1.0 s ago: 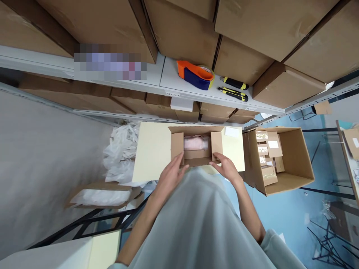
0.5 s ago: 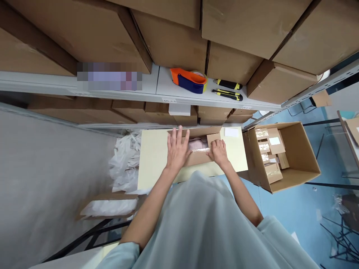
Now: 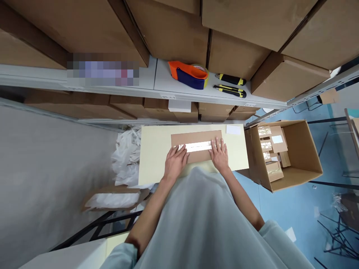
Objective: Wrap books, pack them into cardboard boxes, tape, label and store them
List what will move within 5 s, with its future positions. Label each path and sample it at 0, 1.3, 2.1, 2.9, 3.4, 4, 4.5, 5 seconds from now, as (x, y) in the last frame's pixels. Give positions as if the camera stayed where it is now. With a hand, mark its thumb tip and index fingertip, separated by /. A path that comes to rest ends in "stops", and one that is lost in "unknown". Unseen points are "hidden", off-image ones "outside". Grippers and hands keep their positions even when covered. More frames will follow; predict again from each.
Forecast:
orange and blue tape dispenser: (188, 75) (187, 71) (173, 143) (171, 170) (180, 163) (207, 158) (195, 143) (185, 147)
left hand: (188, 154)/(190, 150) (184, 105)/(179, 75) (164, 163)/(168, 159) (145, 175)/(153, 172) (157, 158)/(165, 160) (169, 154)/(171, 155) (172, 149)/(175, 149) (165, 150)/(167, 151)
right hand: (210, 150)/(212, 140) (188, 79)/(193, 75) (169, 160)/(171, 149) (188, 179)/(185, 170) (189, 174)/(194, 165) (207, 163)/(217, 160) (196, 147)/(208, 143) (184, 150)/(197, 147)

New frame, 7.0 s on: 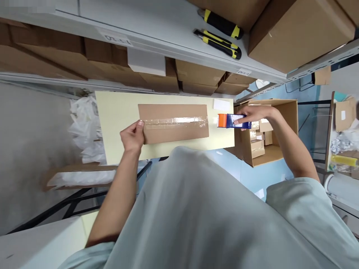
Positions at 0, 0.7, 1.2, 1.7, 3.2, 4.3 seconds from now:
small brown cardboard box: (174, 123) (171, 122) (174, 129) (174, 129) (149, 119) (144, 124)
orange and blue tape dispenser: (233, 121) (225, 121) (206, 82) (147, 6) (166, 2) (162, 77)
left hand: (142, 121)/(144, 122) (141, 123)/(144, 122) (193, 105)/(195, 88) (152, 75)/(147, 47) (113, 142)/(117, 136) (134, 142)/(136, 130)
right hand: (231, 126)/(238, 126) (222, 125)/(224, 124) (209, 96)/(211, 88) (158, 19)/outside (178, 142)/(179, 146) (144, 96)/(152, 87)

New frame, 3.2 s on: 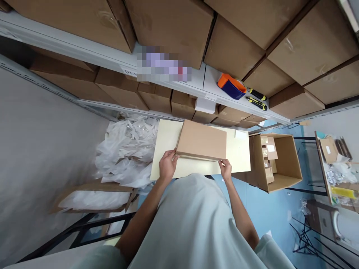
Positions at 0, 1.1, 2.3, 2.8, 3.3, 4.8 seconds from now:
orange and blue tape dispenser: (232, 86) (227, 117) (237, 174) (237, 168) (235, 155) (227, 167)
left hand: (178, 156)/(179, 152) (224, 151)/(223, 145) (238, 176)/(238, 175) (219, 180)/(220, 181) (203, 164)/(202, 163) (217, 156)/(211, 151)
right hand: (219, 160)/(217, 163) (229, 127)/(227, 122) (242, 181)/(238, 177) (241, 175)/(243, 173) (234, 163)/(236, 162) (230, 172)/(230, 171)

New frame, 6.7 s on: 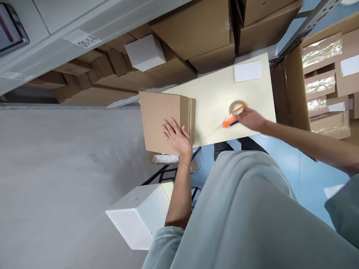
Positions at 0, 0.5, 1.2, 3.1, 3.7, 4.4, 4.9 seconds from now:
small brown cardboard box: (167, 121) (168, 121) (163, 133) (154, 137) (156, 137) (150, 137) (150, 137)
orange and blue tape dispenser: (235, 114) (197, 78) (205, 136) (196, 124) (191, 105) (184, 75) outside
left hand: (184, 125)/(172, 118) (186, 127)/(175, 119) (187, 117)/(180, 111) (187, 134)/(193, 124) (192, 143)/(199, 133) (179, 128)/(171, 112) (121, 76)/(105, 50)
right hand: (242, 116)/(235, 114) (203, 82)/(201, 81) (210, 140)/(207, 138) (193, 130)/(196, 126) unknown

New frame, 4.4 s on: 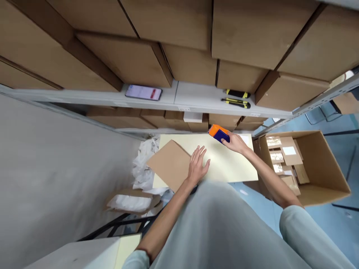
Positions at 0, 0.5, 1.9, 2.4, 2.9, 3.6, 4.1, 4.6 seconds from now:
small brown cardboard box: (171, 164) (171, 164) (176, 161) (177, 163) (197, 152) (207, 149) (202, 148) (202, 148)
orange and blue tape dispenser: (219, 134) (199, 92) hidden (203, 93) stops
left hand: (208, 159)/(207, 149) (206, 130)/(205, 122) (197, 163)/(192, 157) unknown
right hand: (223, 138)/(225, 134) (203, 95)/(203, 89) (200, 162)/(199, 164) (205, 165)/(198, 169) (222, 151)/(223, 153) (225, 162)/(226, 159) (231, 160)/(231, 156) (248, 140)/(246, 140)

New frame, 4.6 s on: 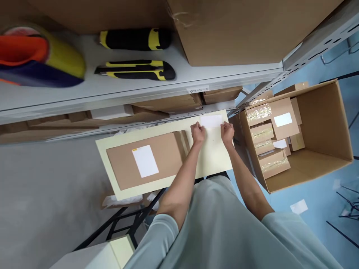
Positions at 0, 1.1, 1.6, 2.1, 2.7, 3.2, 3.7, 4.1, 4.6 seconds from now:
white shipping label: (211, 121) (200, 124) (193, 126) (183, 145) (146, 221) (90, 264) outside outside (86, 236)
left hand: (204, 125)/(203, 123) (197, 119)/(197, 120) (187, 121)/(191, 128) unknown
right hand: (222, 125)/(221, 123) (202, 130)/(199, 128) (206, 127)/(200, 117) (205, 127)/(202, 117) (145, 237)/(176, 214) outside/(130, 250) outside outside (87, 265)/(99, 259)

